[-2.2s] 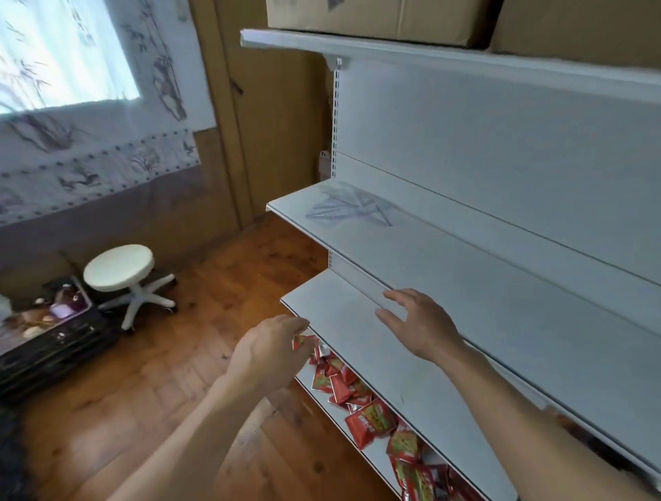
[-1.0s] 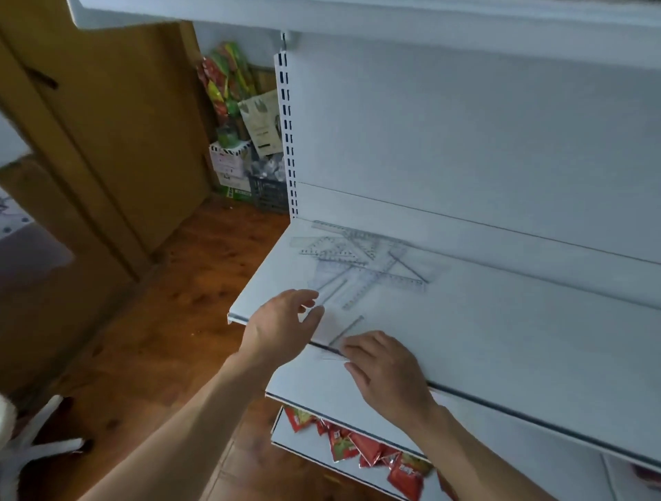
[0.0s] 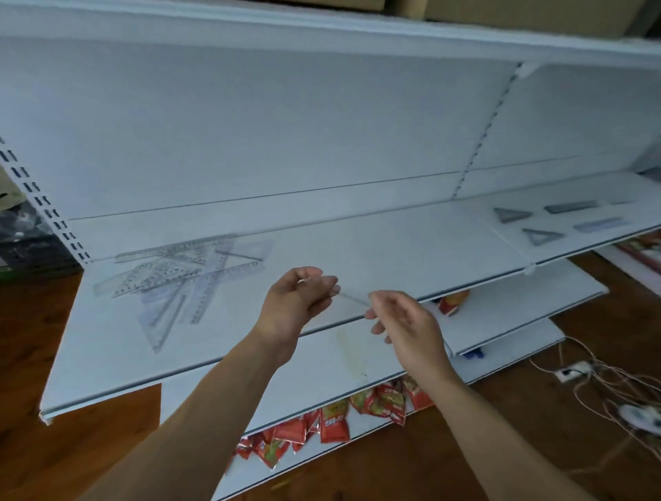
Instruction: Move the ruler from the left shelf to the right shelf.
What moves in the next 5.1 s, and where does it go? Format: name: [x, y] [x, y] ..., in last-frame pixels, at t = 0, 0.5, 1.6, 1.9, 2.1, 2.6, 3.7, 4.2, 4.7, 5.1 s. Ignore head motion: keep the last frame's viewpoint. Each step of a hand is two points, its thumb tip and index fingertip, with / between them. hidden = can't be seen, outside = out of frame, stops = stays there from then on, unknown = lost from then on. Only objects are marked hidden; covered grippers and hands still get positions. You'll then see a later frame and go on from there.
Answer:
small clear set square: [352, 297] [605, 307] outside outside outside [646, 211] stops
left hand: [331, 281]/[320, 274] [574, 304]/[572, 298] outside outside [651, 197]/[653, 187] [645, 212]/[629, 204] [656, 209]/[638, 205] [610, 288]/[580, 285] [483, 351]/[457, 352] [343, 324]/[317, 327]
right hand: [375, 298]/[367, 297] [618, 313]/[615, 322] outside outside outside outside/[650, 207] [648, 196]/[642, 194] [578, 247]/[557, 237] [447, 293]/[424, 285] [316, 289]/[295, 282]

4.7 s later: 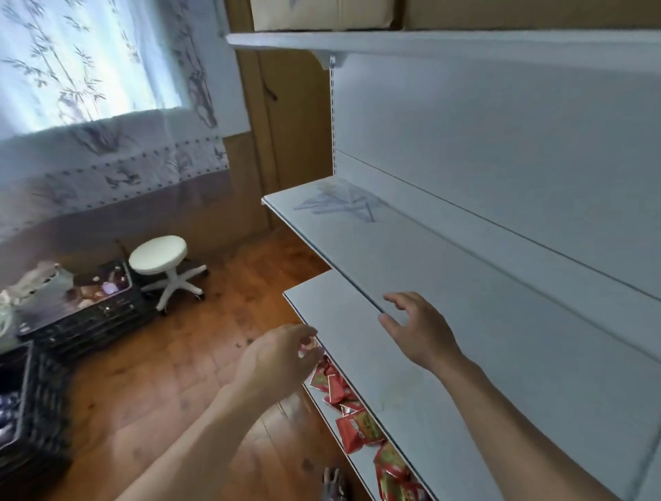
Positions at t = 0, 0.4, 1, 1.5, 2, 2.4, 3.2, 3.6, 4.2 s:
long clear set square: [367, 210] [367, 210] [367, 207] [353, 233] [338, 258] [371, 261] outside outside outside
left hand: [324, 341]/[320, 325] [314, 247]/[311, 240] [335, 206]/[338, 204] [356, 218]/[364, 218] [364, 239]/[374, 243] [374, 253]/[387, 252] [513, 471]/[534, 462] outside outside
right hand: [381, 311]/[383, 293] [344, 235]/[346, 226] [359, 214]/[374, 211] [330, 242]/[363, 238] [354, 255]/[355, 256] [390, 265]/[391, 249] outside outside outside

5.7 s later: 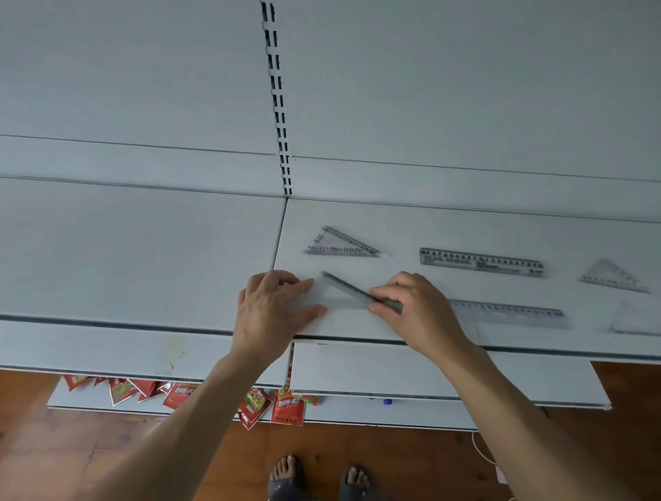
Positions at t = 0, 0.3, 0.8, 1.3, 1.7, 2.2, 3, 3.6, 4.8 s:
left hand: [323, 303]/[310, 278] [319, 302]/[310, 280] [317, 303]/[305, 279] [238, 333]/[236, 307] outside outside outside outside outside
right hand: [369, 304]/[370, 292] [369, 302]/[370, 292] [374, 299]/[376, 288] [308, 298]/[304, 285] outside/[2, 324] outside outside outside outside

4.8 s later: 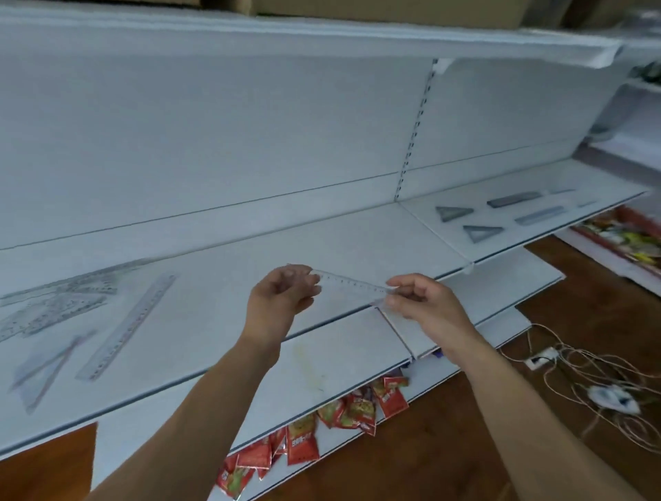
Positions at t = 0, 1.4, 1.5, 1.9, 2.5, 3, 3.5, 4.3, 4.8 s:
clear straight ruler: [346, 284] [624, 217] [619, 212] [566, 198] [543, 210] [542, 213] stops
left hand: [315, 279]/[312, 275] [601, 211]/[596, 208] [595, 207]/[590, 204] [556, 206]/[553, 196] [533, 220]/[525, 210] [532, 220]/[525, 211] [532, 220]/[519, 210] [531, 220]/[522, 213] [548, 208]/[534, 202]
right hand: [385, 300]/[385, 287] outside [654, 214]/[656, 207] [588, 194]/[586, 188] [569, 204]/[555, 202] [564, 208]/[550, 202] [563, 208]/[551, 202] [564, 208]/[551, 203] [560, 196]/[548, 194]

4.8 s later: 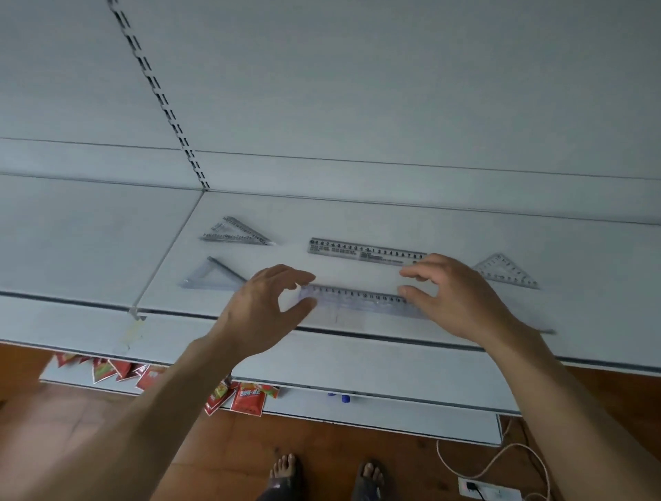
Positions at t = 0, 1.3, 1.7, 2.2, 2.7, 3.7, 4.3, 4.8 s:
clear straight ruler: hidden outside outside outside outside outside outside [205, 401]
left hand: [313, 296]/[314, 274] outside outside outside outside outside outside [150, 341]/[159, 324]
right hand: [398, 287]/[398, 272] outside outside outside outside outside outside outside/[196, 490]

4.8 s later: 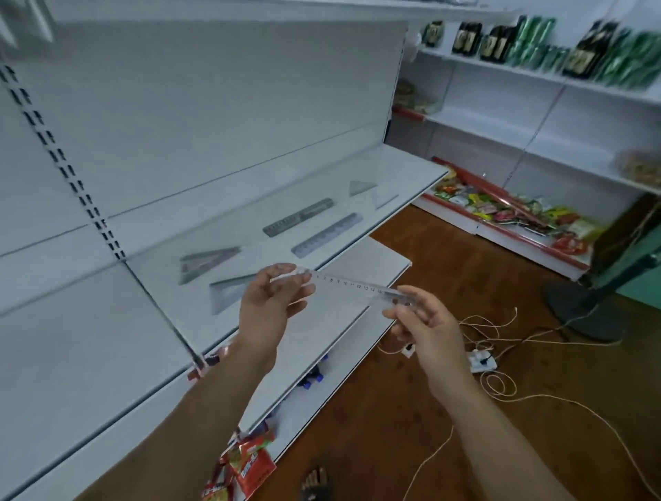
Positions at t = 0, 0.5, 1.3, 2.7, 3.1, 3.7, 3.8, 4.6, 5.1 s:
clear straight ruler: [349, 285] [347, 224] [332, 218] [327, 234] [328, 233] [331, 230] [331, 230] hidden hidden
left hand: [304, 276]/[296, 268] [308, 223]/[307, 219] [308, 240]/[304, 224] [307, 252]/[299, 240] [306, 252]/[300, 241] [310, 237]/[293, 227] [307, 235]/[291, 229] outside unknown
right hand: [399, 306]/[397, 286] [388, 224]/[383, 213] [364, 208]/[355, 200] [356, 220]/[344, 214] [355, 221]/[343, 215] [355, 214]/[345, 209] [350, 209]/[341, 207] [67, 487]/[35, 478] outside

